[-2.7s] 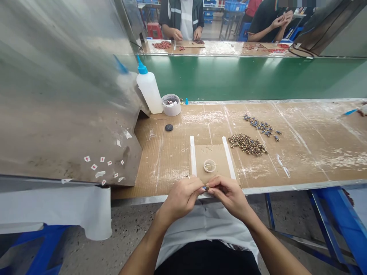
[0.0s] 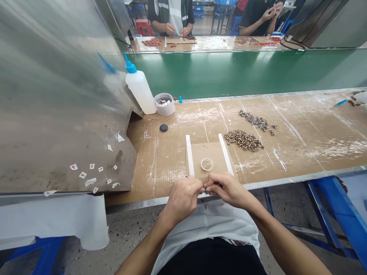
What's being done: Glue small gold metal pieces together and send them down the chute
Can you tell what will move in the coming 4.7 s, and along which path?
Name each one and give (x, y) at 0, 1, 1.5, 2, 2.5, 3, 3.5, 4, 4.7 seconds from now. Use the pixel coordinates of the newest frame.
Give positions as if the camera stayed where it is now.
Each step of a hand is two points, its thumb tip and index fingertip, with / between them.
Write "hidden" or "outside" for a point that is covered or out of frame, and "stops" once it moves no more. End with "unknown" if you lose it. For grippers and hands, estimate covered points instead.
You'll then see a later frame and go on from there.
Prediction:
left hand: (198, 189)/(199, 197) (203, 188)/(198, 197) (201, 188)/(200, 196) (198, 188)/(201, 197) (199, 187)/(200, 197) (198, 188)/(200, 197) (198, 188)/(198, 198) (201, 189)/(198, 201) (206, 191)/(198, 200)
right hand: (210, 188)/(214, 192) (211, 188)/(209, 187) (209, 187)/(211, 191) (209, 186)/(216, 194) (209, 185)/(215, 193) (211, 186)/(214, 194) (211, 186)/(213, 194) (210, 187)/(207, 188) (209, 187)/(208, 189)

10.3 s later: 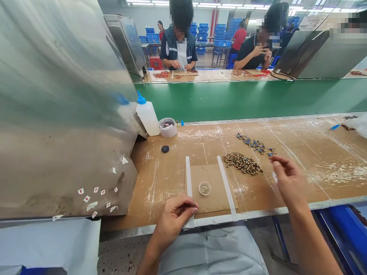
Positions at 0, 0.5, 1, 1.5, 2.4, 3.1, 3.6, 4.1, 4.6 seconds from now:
thin glue applicator stick: (205, 189) (205, 189) (207, 186) (208, 185) (210, 201) (208, 203) stops
left hand: (197, 208)/(197, 210) (199, 209)/(199, 212) (199, 208)/(200, 211) (199, 209)/(199, 211) (204, 209)/(206, 211) stops

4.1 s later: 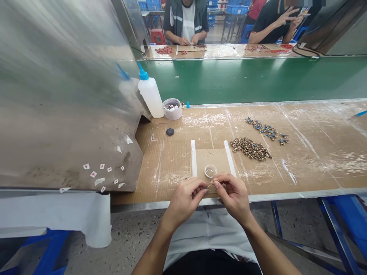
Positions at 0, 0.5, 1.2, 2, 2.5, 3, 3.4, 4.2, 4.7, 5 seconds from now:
thin glue applicator stick: (210, 185) (210, 185) (212, 170) stops
small gold metal piece: hidden hidden hidden hidden (244, 151) (245, 158) (216, 185) (208, 188) (206, 191) (206, 193)
left hand: (206, 190)/(207, 193) (206, 190)/(207, 193) (204, 189)/(205, 192) (201, 190)/(204, 193) (202, 190)/(204, 193) (203, 191)/(206, 193) (202, 191)/(205, 193) (203, 190)/(205, 194) (201, 190)/(202, 199) (201, 191)/(202, 200)
right hand: (216, 183)/(214, 184) (217, 183)/(214, 183) (216, 173)/(214, 169) (238, 156)/(234, 156) (243, 153)/(243, 148) (247, 159)/(244, 159) (218, 188)/(216, 186) (210, 191)/(210, 193) (210, 192)/(214, 198) (209, 192)/(213, 199)

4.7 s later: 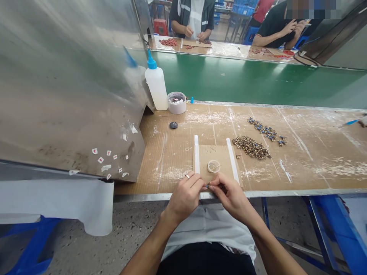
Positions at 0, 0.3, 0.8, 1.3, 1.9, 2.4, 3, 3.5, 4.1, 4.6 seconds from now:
left hand: (203, 184)/(204, 192) (203, 184)/(203, 194) (207, 188)/(208, 189) (207, 186)/(208, 191) (206, 187)/(205, 195) (208, 189)/(205, 197) (208, 189)/(206, 197) (206, 189)/(204, 200) (205, 189)/(203, 200) (205, 187)/(202, 196)

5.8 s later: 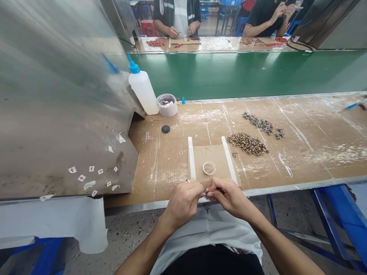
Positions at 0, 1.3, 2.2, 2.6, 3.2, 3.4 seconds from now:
small gold metal piece: (206, 192) (207, 189) (208, 190) (208, 189) (247, 161) (279, 139)
small blue metal piece: (205, 193) (203, 189) (206, 192) (206, 191) (244, 161) (277, 138)
right hand: (210, 193)/(215, 198) (214, 188)/(206, 188) (210, 193)/(209, 193) (210, 192)/(209, 191) (251, 162)/(249, 164) (279, 138)/(276, 141)

